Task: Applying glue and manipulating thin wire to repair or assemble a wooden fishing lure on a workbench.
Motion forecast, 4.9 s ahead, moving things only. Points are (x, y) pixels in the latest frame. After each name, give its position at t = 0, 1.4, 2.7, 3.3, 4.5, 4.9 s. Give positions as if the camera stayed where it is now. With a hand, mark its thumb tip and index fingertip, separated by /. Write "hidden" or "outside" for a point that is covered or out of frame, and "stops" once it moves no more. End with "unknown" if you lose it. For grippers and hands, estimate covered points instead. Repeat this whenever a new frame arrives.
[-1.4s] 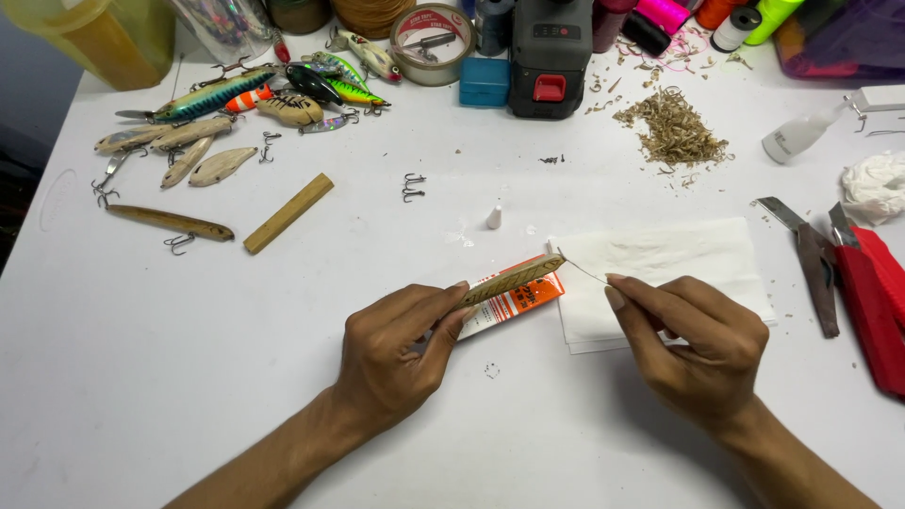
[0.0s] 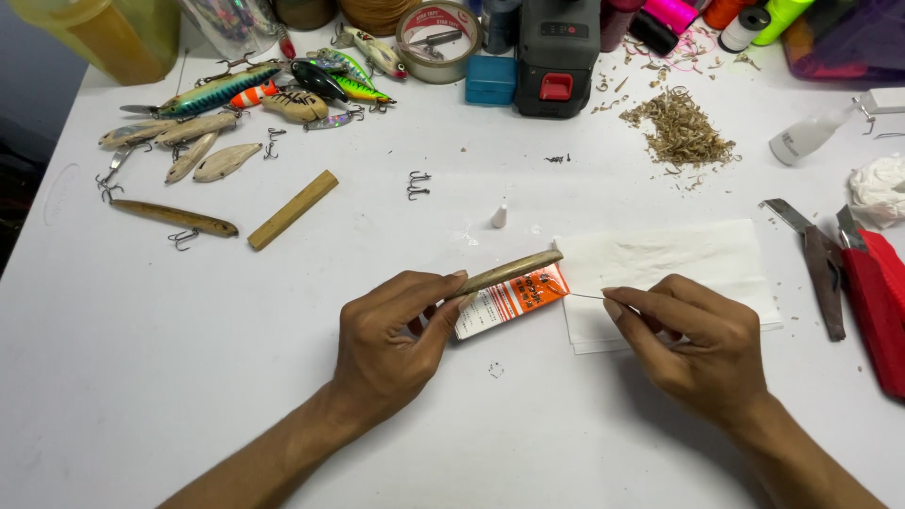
thin bent metal wire: (591, 297) (582, 293) (577, 298) (574, 299) (560, 294) (599, 274)
right hand: (615, 303)/(611, 292) (604, 301)/(608, 288) (606, 308)/(601, 294) (604, 308)/(598, 296) (591, 308)/(593, 299) (630, 287)/(632, 276)

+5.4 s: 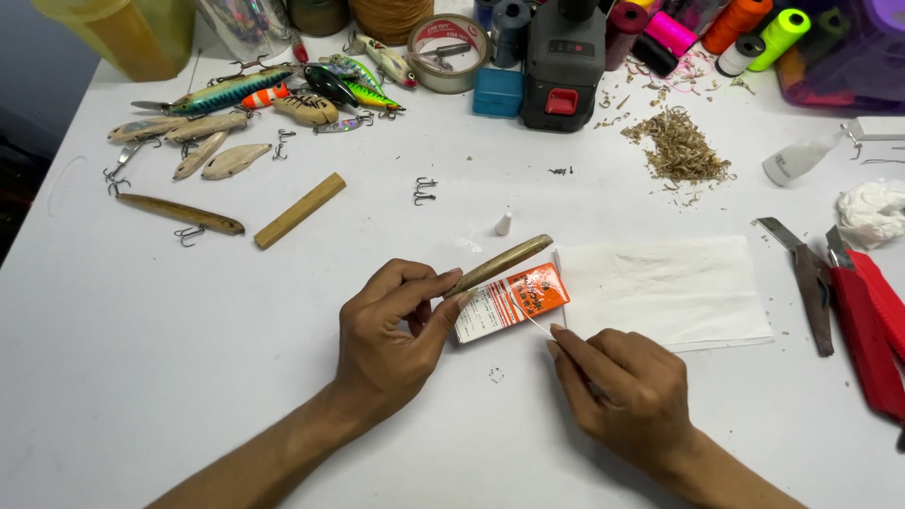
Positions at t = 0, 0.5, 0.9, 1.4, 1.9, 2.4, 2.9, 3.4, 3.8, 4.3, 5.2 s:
thin bent metal wire: (534, 322) (523, 339) (530, 349) stops
small white glue bottle: (796, 160) (796, 160) (796, 160) (796, 160) (802, 162) (680, 270) (614, 307) (591, 299) (586, 299) (588, 299) (699, 248)
right hand: (560, 345)/(554, 330) (532, 359)/(536, 345) (568, 342)/(573, 324) (821, 191)/(862, 202) (795, 142)/(820, 188) (660, 287)/(670, 300) (606, 340)/(610, 309) (589, 332)/(595, 301) (586, 333)/(593, 301) (585, 331)/(591, 302) (697, 257)/(714, 274)

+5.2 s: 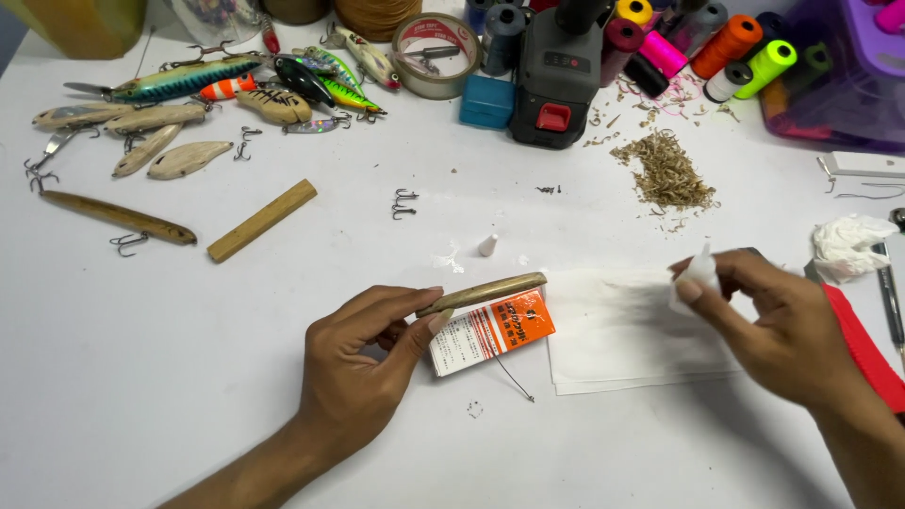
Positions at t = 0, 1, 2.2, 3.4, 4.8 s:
carved wooden fishing lure: (484, 294) (487, 291) (475, 268) (488, 289) (496, 298)
thin bent metal wire: (513, 379) (513, 379) (513, 379) (577, 343) (580, 331)
small white glue bottle: (696, 283) (805, 180) (815, 185) stops
left hand: (437, 323)/(439, 292) (442, 326)/(444, 298) (427, 314)/(431, 291) (446, 327)/(447, 300) (452, 334)/(454, 310)
right hand: (687, 287)/(703, 304) (784, 177)/(801, 213) (743, 253)/(765, 254) (607, 362)/(607, 356) (610, 344)/(609, 341)

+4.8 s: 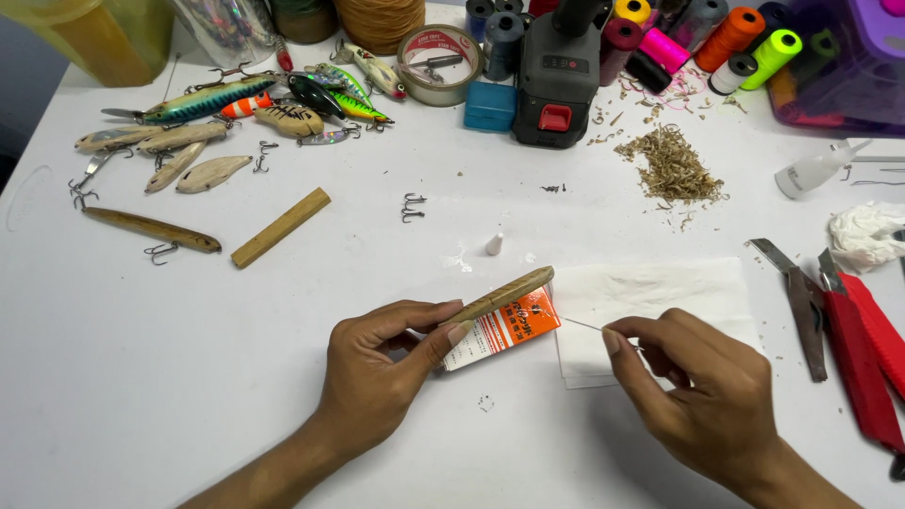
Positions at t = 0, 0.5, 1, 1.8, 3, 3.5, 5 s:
carved wooden fishing lure: (502, 296) (508, 303) (511, 303) (496, 287) (512, 305) (511, 300) (517, 312)
thin bent metal wire: (585, 325) (586, 305) (585, 311) (582, 337) (595, 305) (603, 300) (597, 314)
left hand: (460, 330)/(462, 308) (467, 337)/(471, 318) (468, 342)/(470, 320) (450, 327)/(450, 306) (464, 341)/(468, 326) (461, 338)/(463, 320) (466, 349)/(472, 327)
right hand: (614, 336)/(613, 333) (616, 320)/(618, 318) (610, 327)/(609, 324) (604, 347)/(600, 341) (629, 324)/(630, 318) (639, 319)/(639, 316) (625, 329)/(626, 326)

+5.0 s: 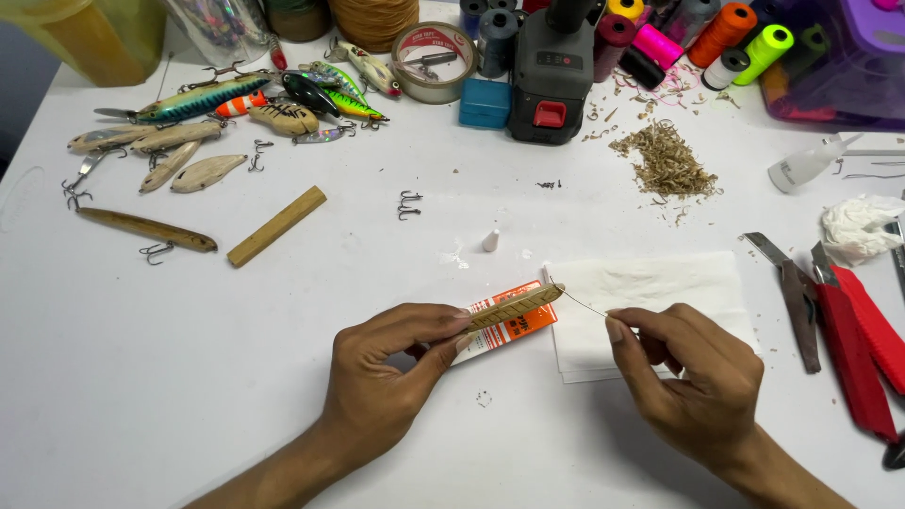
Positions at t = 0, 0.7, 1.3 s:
thin bent metal wire: (590, 307) (586, 310) (561, 326)
right hand: (619, 322)/(619, 319) (612, 322)/(612, 319) (591, 339)/(593, 333)

